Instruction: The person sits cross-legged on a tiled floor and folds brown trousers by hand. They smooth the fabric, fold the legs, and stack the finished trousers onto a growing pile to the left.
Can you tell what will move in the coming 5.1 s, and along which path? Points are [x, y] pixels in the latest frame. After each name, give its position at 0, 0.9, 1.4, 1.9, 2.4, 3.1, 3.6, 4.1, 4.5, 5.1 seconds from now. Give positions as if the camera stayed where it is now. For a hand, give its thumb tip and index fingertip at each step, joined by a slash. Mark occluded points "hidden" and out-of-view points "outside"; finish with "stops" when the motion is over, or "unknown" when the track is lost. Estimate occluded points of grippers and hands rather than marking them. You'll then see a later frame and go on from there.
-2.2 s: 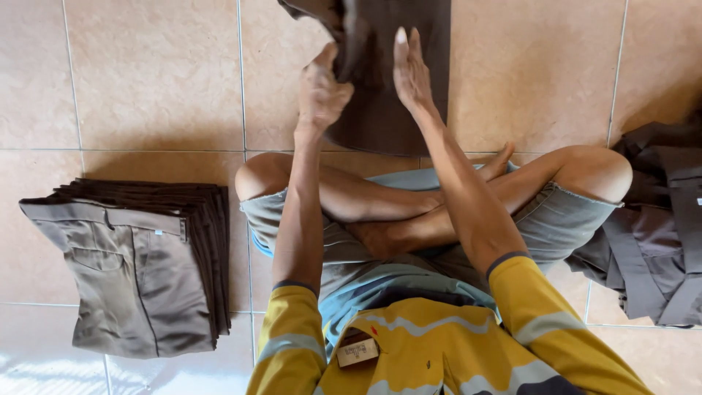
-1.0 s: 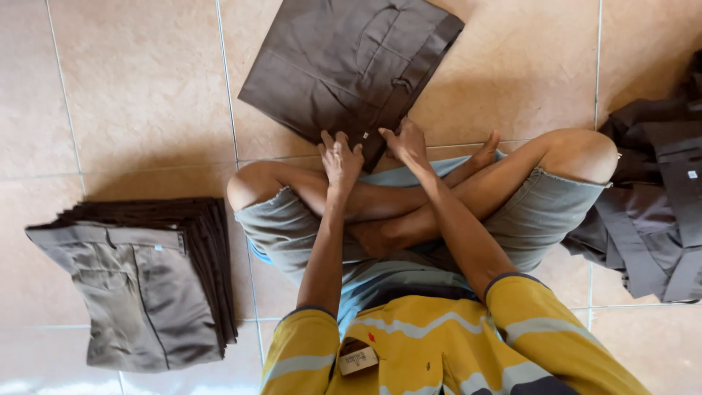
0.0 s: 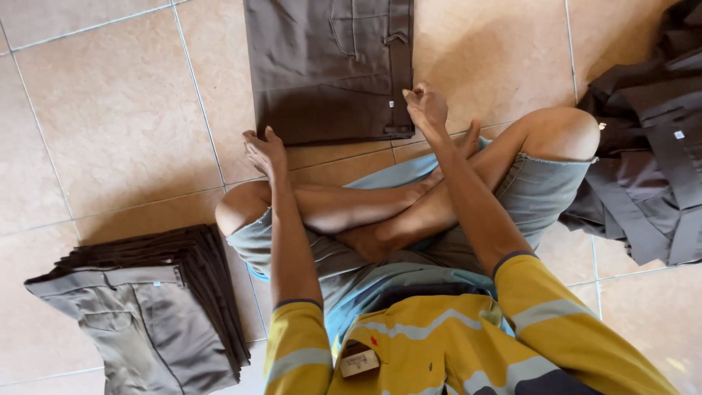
brown trousers: [331, 60] [352, 65] [354, 73] [360, 67] [375, 60] [368, 61] [369, 60] [365, 62] [361, 57] [323, 52]
left hand: [267, 130]/[252, 132] [315, 136]/[310, 147] [327, 143]/[321, 148] [350, 141]/[338, 145] [371, 137]/[368, 144] [285, 117]/[277, 117] [282, 116]/[271, 118] [298, 109]/[275, 114] [323, 126]/[291, 119] [343, 114]/[300, 96]
right hand: [401, 92]/[414, 95] [410, 86]/[425, 61] [404, 101]/[421, 73] [419, 83]/[448, 73] [375, 126]/[384, 96] [398, 168]/[401, 145] [396, 155]/[396, 155] [386, 167]/[381, 156] [377, 156]/[378, 149] [411, 56]/[427, 49]

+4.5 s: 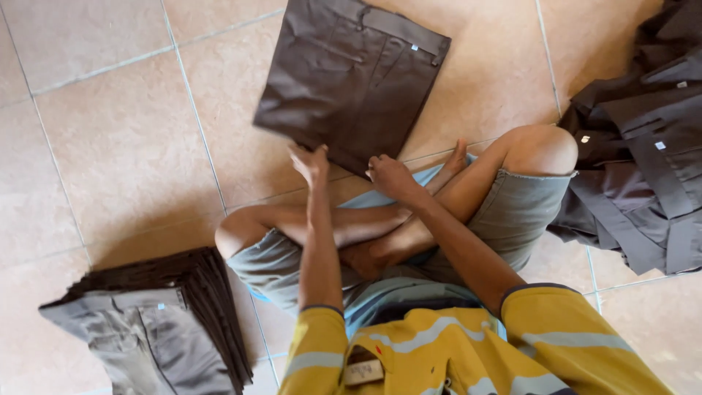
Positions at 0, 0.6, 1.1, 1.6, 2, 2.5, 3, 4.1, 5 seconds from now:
brown trousers: [353, 83] [316, 81] [329, 92] [330, 90] [332, 84] [325, 91] [331, 89] [330, 98] [329, 102]
left hand: [321, 149]/[290, 144] [338, 138]/[297, 123] [334, 153]/[298, 125] [318, 123]/[294, 118] [287, 71]/[253, 58] [276, 102]/[239, 96] [295, 156]/[272, 153] [300, 157]/[272, 141] [301, 160]/[293, 128]
right hand: [373, 176]/[374, 169] [401, 79]/[415, 72] [418, 119]/[426, 95] [373, 122]/[385, 92] [373, 121]/[384, 88] [371, 121]/[382, 90] [403, 105]/[422, 91] [376, 128]/[384, 99] [347, 148]/[349, 111]

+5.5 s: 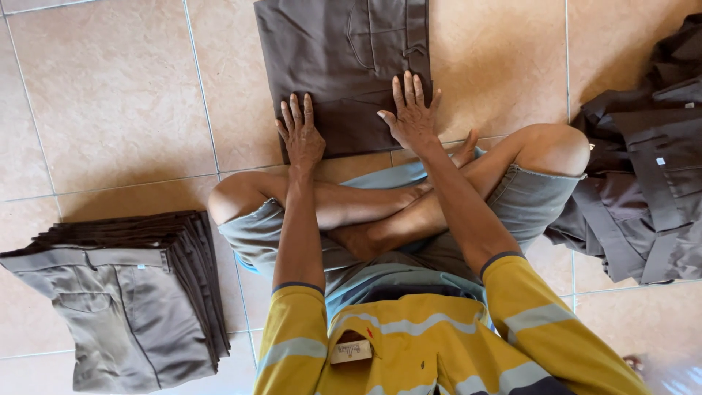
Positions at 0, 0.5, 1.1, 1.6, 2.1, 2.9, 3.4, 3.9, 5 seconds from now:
brown trousers: [347, 72] [351, 70] [349, 71] [347, 73] [346, 74] [346, 75] [349, 74] [351, 74] [291, 62]
left hand: [308, 132]/[306, 96] [295, 113]/[270, 112] [320, 111]/[296, 92] [324, 115]/[299, 93] [323, 116]/[298, 94] [336, 118]/[319, 93] [292, 110]/[276, 115] [300, 102]/[272, 110] [228, 99]/[216, 108]
right hand: [379, 111]/[395, 77] [412, 91]/[437, 80] [387, 101]/[403, 71] [375, 111]/[386, 78] [384, 105]/[400, 74] [381, 107]/[388, 79] [412, 89]/[435, 77] [407, 82]/[437, 74] [347, 32]/[347, 17]

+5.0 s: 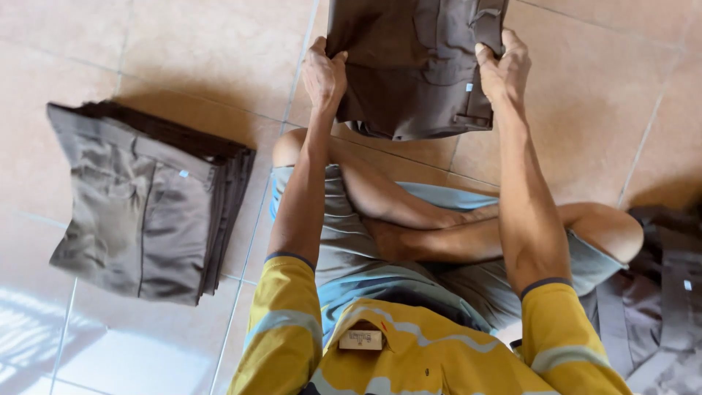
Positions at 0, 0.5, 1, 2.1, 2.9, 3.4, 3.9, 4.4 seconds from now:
brown trousers: [415, 49] [228, 62] [48, 214] [134, 192] [134, 192] hidden hidden hidden
brown trousers: [680, 305] [680, 305] [680, 305] [680, 305] [680, 305] [680, 305] [680, 305] [659, 304]
left hand: [344, 55]/[331, 58] [116, 98]/[107, 116] outside [134, 244]/[86, 284] [505, 64]/[466, 8] outside outside outside
right hand: [482, 46]/[487, 33] outside [14, 109]/[44, 99] [187, 103]/[188, 69] [618, 95]/[662, 80] outside [696, 343]/outside [643, 322]/[665, 357]

